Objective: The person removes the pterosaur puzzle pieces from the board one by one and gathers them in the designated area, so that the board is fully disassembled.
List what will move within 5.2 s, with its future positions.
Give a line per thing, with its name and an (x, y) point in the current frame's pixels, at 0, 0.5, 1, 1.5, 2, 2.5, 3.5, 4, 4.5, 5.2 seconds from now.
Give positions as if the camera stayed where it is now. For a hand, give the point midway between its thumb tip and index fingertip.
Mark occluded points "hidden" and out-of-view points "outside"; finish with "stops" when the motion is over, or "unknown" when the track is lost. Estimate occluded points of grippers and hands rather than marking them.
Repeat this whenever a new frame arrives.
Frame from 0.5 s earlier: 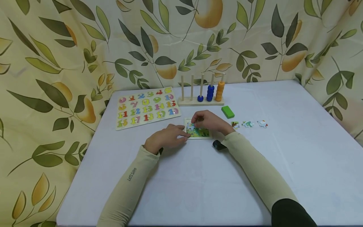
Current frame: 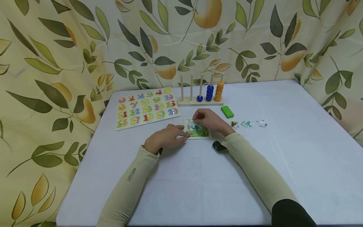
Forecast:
pale blue puzzle piece: (192, 125) (196, 122) (209, 119) (229, 114) (232, 116) (226, 123) (225, 123) (231, 124) (237, 131) (238, 132)
right hand: (200, 121) (206, 118) (218, 115) (237, 109) (240, 112) (235, 118) (234, 120) (239, 120) (246, 128) (245, 129)

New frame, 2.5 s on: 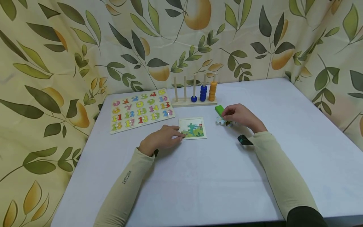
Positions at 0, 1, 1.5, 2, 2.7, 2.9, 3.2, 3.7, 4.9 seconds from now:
pale blue puzzle piece: (220, 122) (219, 122) (224, 123) (231, 130) stops
right hand: (229, 117) (227, 119) (233, 119) (239, 126) (239, 128) (239, 127) (238, 127) (242, 120) (201, 120)

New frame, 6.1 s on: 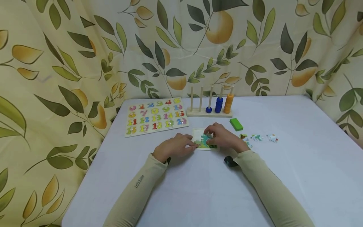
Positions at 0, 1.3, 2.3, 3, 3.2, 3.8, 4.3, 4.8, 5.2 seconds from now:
teal pterosaur body puzzle piece: (205, 137) (205, 137) (206, 137) (211, 131) (217, 130) (237, 135) (254, 139) (261, 143) (262, 147)
right hand: (211, 138) (212, 134) (214, 133) (220, 126) (225, 126) (244, 130) (261, 134) (268, 138) (269, 142)

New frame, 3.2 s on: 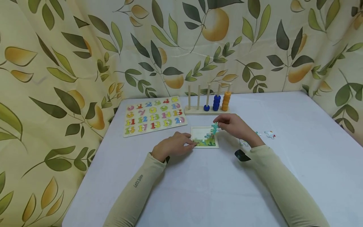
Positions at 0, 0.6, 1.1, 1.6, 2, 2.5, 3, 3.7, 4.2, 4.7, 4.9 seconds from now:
teal pterosaur body puzzle piece: (214, 128) (235, 133) (252, 136) (258, 140) (260, 144) stops
right hand: (222, 123) (242, 127) (258, 131) (265, 134) (266, 138) (267, 139) (267, 135) (253, 131) (236, 132) (225, 130) (222, 131)

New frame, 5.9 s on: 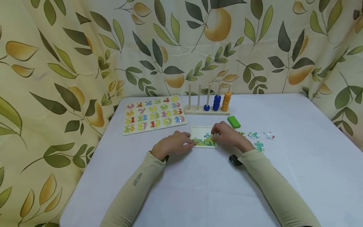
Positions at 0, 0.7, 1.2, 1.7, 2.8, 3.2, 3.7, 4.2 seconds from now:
blue-green puzzle piece with red spot: (209, 136) (209, 135) (209, 135) (210, 134) (230, 131) (240, 133) (255, 134) (267, 138)
left hand: (200, 146) (200, 146) (200, 146) (200, 146) (200, 145) (198, 138) stops
right hand: (218, 136) (219, 133) (219, 132) (220, 131) (239, 129) (249, 130) (264, 132) (277, 135)

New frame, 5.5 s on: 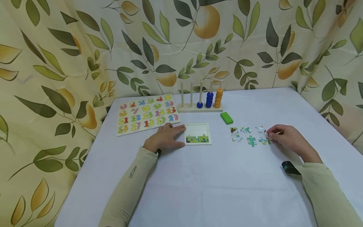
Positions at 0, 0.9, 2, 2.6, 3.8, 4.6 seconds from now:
right hand: (274, 134) (247, 122) (208, 126) (200, 132) (199, 138) (198, 135)

